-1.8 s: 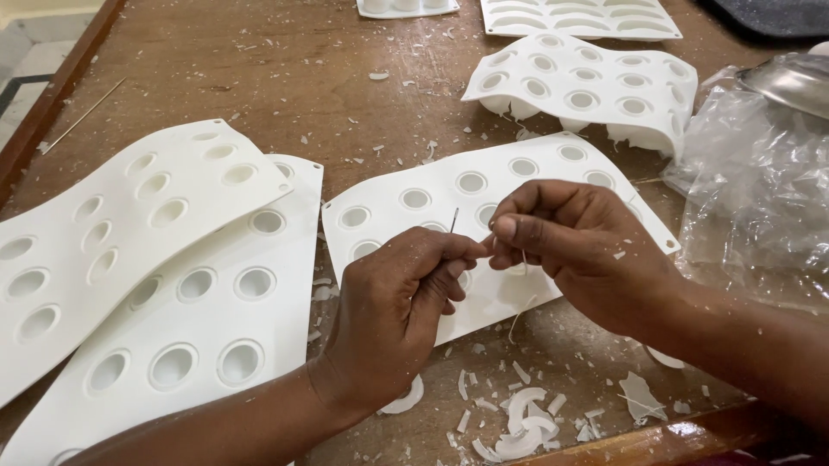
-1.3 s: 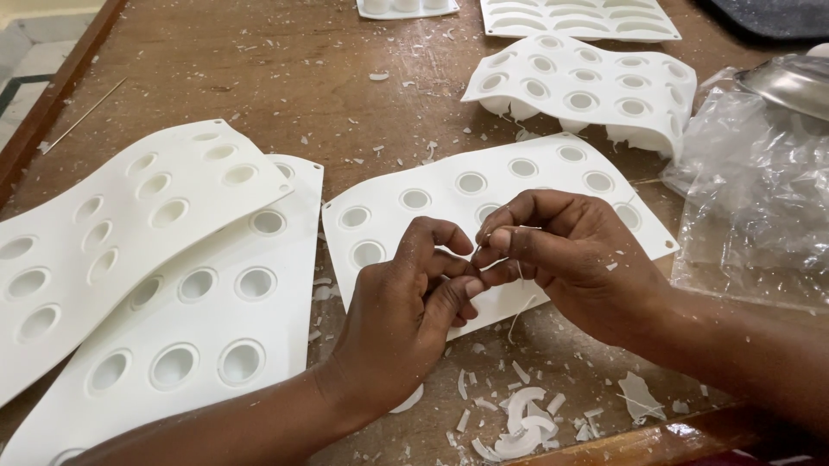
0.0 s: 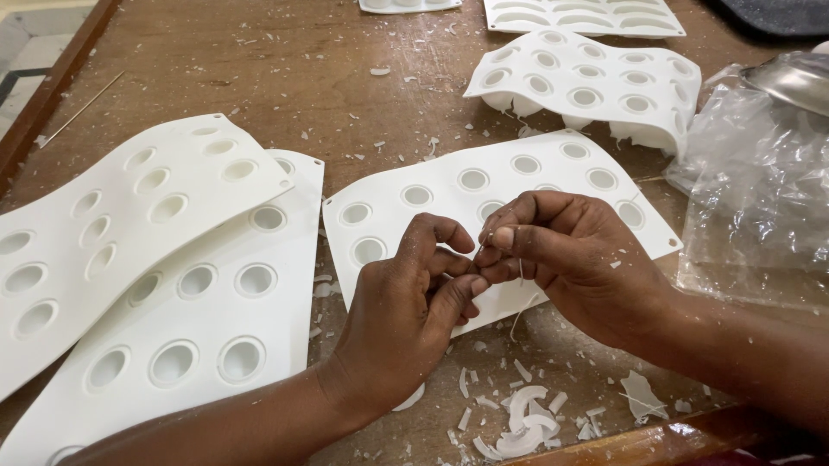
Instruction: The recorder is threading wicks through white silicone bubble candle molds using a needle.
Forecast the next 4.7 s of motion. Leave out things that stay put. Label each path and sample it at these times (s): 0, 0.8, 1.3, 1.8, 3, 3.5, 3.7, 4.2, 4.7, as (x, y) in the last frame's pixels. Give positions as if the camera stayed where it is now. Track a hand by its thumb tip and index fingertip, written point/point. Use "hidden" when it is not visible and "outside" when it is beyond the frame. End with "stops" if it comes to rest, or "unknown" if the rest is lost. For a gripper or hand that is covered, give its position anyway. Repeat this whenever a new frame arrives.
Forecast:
thin metal needle: (473, 260) (473, 261) (472, 261) (472, 259) (474, 264) (469, 300) (465, 309) (467, 302) (466, 301)
short white wick: (521, 267) (518, 266) (515, 266) (511, 265) (505, 267) (484, 256) (475, 251) (478, 256) (485, 257)
left hand: (477, 274)/(463, 247) (476, 275)/(465, 247) (477, 275)/(463, 247) (477, 273)/(460, 244) (470, 278)/(463, 243) (469, 259)/(467, 249) (468, 264)/(462, 257) (454, 251)/(444, 249) (463, 257)/(461, 257)
right hand: (509, 233)/(500, 237) (506, 231)/(498, 237) (507, 232)/(496, 237) (510, 234)/(489, 232) (505, 240)/(488, 237) (491, 267)/(479, 269) (488, 277)/(477, 270) stops

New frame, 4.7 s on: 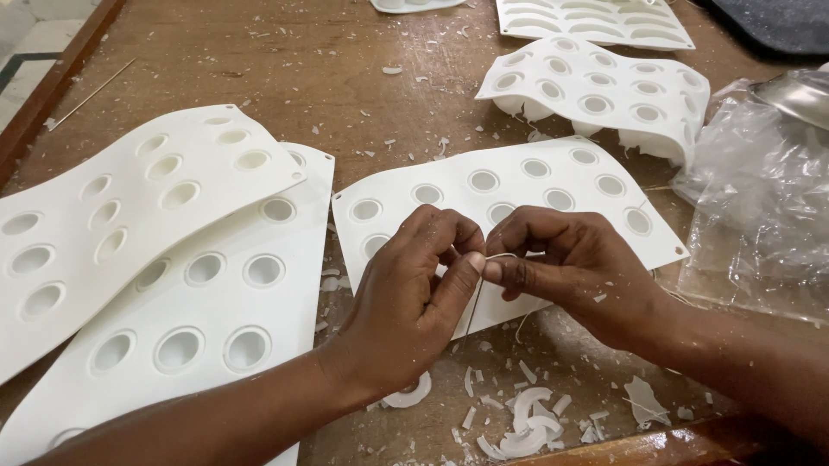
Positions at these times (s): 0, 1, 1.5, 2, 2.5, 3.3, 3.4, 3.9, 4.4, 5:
thin metal needle: (477, 298) (466, 236) hidden hidden hidden hidden (456, 230) (478, 245) hidden hidden
short white wick: (499, 255) (499, 248) (509, 272) (493, 256) (492, 248) (533, 263) (530, 263) (513, 273) stops
left hand: (478, 253)/(476, 254) (461, 242)/(459, 247) (487, 259)/(484, 260) (483, 258)/(479, 253) (478, 251)/(466, 236) (468, 239)/(475, 253) (463, 238)/(480, 260) (482, 254)/(496, 224) (484, 257)/(488, 210) (486, 259)/(487, 212)
right hand: (497, 271)/(486, 270) (513, 258)/(501, 222) (516, 247)/(495, 219) (505, 263)/(495, 275) (508, 259)/(498, 267) (524, 227)/(512, 233) (527, 231)/(511, 238) (519, 241)/(496, 235) (512, 238)/(490, 232) (510, 238)/(491, 236)

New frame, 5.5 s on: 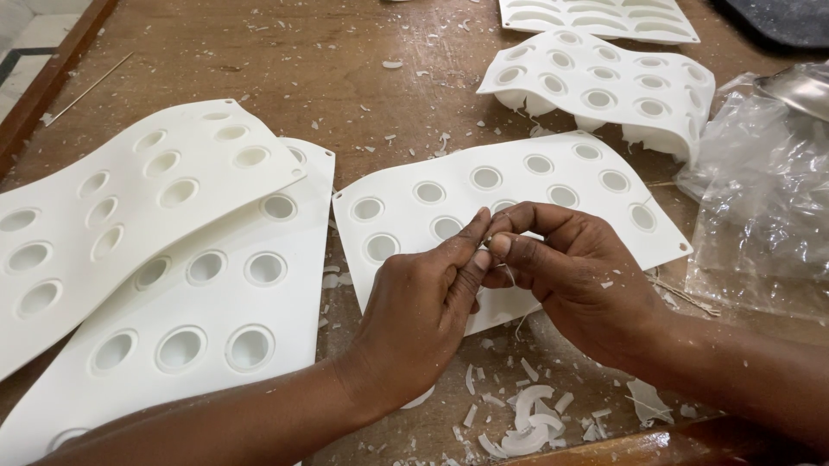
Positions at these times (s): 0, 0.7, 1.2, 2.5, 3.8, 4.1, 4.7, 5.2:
short white wick: (509, 272) (513, 271) (513, 270) (509, 270) (510, 277) (514, 278) (484, 249) (490, 247)
left hand: (488, 259)/(489, 208) (488, 254)/(489, 209) (488, 256)/(489, 207) (487, 255)/(488, 209) (492, 244)/(500, 234) (497, 255)/(505, 242) (486, 246)/(470, 258) (470, 235)/(474, 233)
right hand: (510, 238)/(491, 241) (508, 233)/(490, 246) (510, 231)/(489, 240) (512, 235)/(491, 235) (509, 241)/(500, 260) (512, 244)/(501, 263) (503, 259)/(489, 262) (509, 248)/(500, 255)

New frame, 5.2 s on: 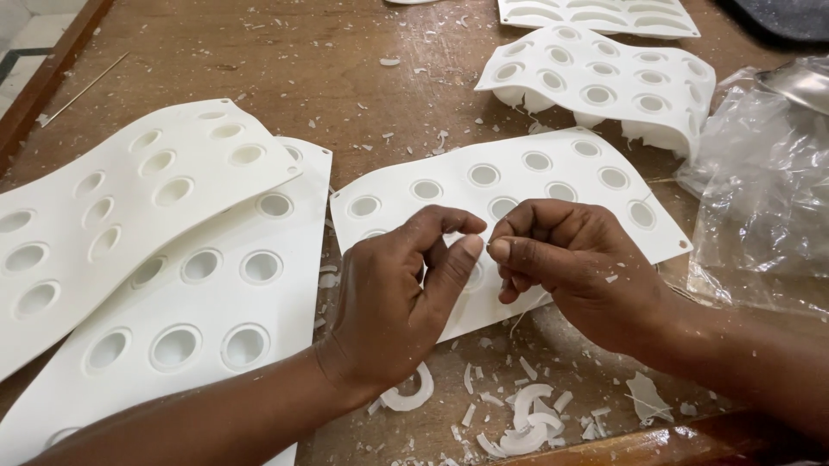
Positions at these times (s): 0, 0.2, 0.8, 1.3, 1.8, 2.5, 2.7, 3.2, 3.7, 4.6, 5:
thin metal needle: hidden hidden (466, 218) (478, 230) (478, 228) (480, 229) (481, 229) (483, 230) (481, 233) (482, 231) (480, 251)
short white wick: (488, 243) (489, 246) (496, 228) stops
left hand: (467, 231)/(472, 229) (481, 244)/(476, 244) (458, 227)/(461, 251) (472, 238)/(477, 267) (475, 237)/(476, 268) (477, 238)/(475, 266) (479, 239)/(477, 266) (480, 241)/(474, 271) (482, 241)/(475, 267) (485, 249)/(478, 270) (498, 261)/(480, 279)
right hand: (507, 245)/(499, 252) (502, 247)/(495, 256) (515, 230)/(507, 228) (512, 232)/(500, 230) (513, 232)/(501, 235) (512, 228)/(503, 232) (510, 229)/(502, 233) (512, 227)/(500, 230) (508, 234)/(494, 232) (507, 236)/(492, 240) (508, 240)/(496, 243)

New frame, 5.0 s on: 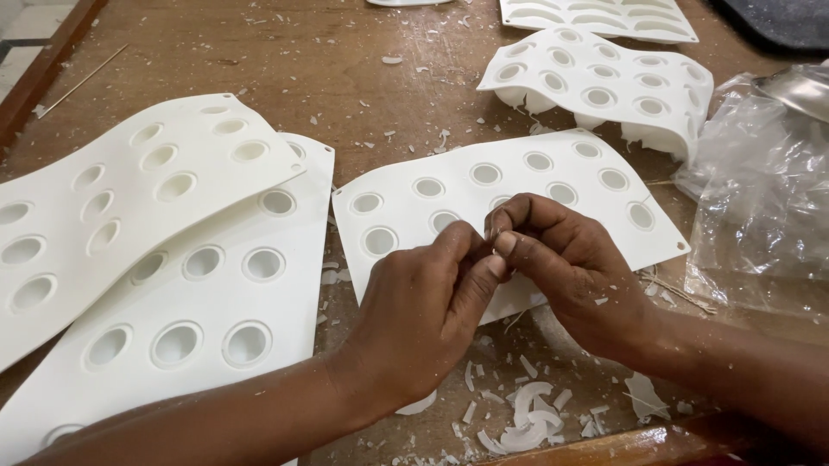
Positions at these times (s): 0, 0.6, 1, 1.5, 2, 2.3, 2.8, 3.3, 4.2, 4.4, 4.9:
thin metal needle: (482, 251) (478, 279) (475, 297) (471, 298) (468, 299) (471, 303) (484, 284) (479, 247) (477, 238) (478, 235) (480, 258)
short white wick: (494, 230) (488, 241) (485, 249) (488, 284) (481, 241) (495, 249) (498, 234) (493, 235) (493, 241) (494, 237) (492, 259)
left hand: (500, 262)/(481, 279) (486, 248)/(471, 244) (463, 234)/(468, 236) (480, 249)/(465, 246) (452, 233)/(448, 240) (481, 239)/(470, 224) (472, 234)/(460, 216) (487, 275)/(466, 260) (482, 267)/(460, 252) (480, 263)/(466, 251) (487, 275)/(459, 255)
right hand: (510, 242)/(497, 244) (494, 258)/(483, 268) (499, 258)/(488, 260) (493, 255)/(472, 259) (492, 260)/(480, 267) (494, 261)/(480, 265) (503, 248)/(494, 253) (507, 253)/(492, 250) (501, 261)/(487, 255) (502, 259)/(488, 255) (508, 240)/(496, 237)

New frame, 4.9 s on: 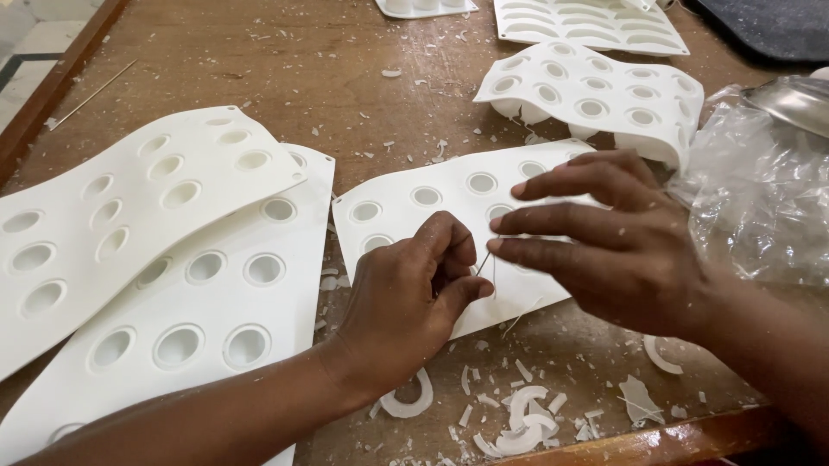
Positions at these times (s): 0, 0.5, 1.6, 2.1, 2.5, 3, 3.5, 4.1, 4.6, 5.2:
white silicone bubble mold: (484, 230) (484, 230) (496, 227) (511, 225) (484, 238) (465, 232) (498, 279) (482, 263) (489, 257) (494, 241)
thin metal needle: (483, 264) (482, 236) (529, 204) (526, 189) (495, 229) (454, 263) (495, 252) hidden hidden (463, 249)
short white wick: (495, 265) (512, 229) (564, 195) (555, 185) (525, 220) (486, 262) (500, 250) (516, 236) (516, 237) hidden
left hand: (490, 281)/(462, 261) (448, 245)/(415, 216) (414, 322)/(455, 259) (432, 269)/(431, 241) (374, 256)/(402, 239) (397, 242)/(380, 242) (439, 239)/(448, 225) (431, 229)/(423, 231) (430, 233)/(424, 239) (428, 242)/(430, 239)
right hand: (510, 247)/(499, 244) (544, 203)/(530, 211) (592, 176)/(578, 180) (568, 159)/(568, 164) (543, 202)/(536, 200) (507, 261)/(500, 245) (513, 255)/(508, 245) (498, 278)/(493, 249) (499, 281)/(488, 249) (568, 151)/(571, 139)

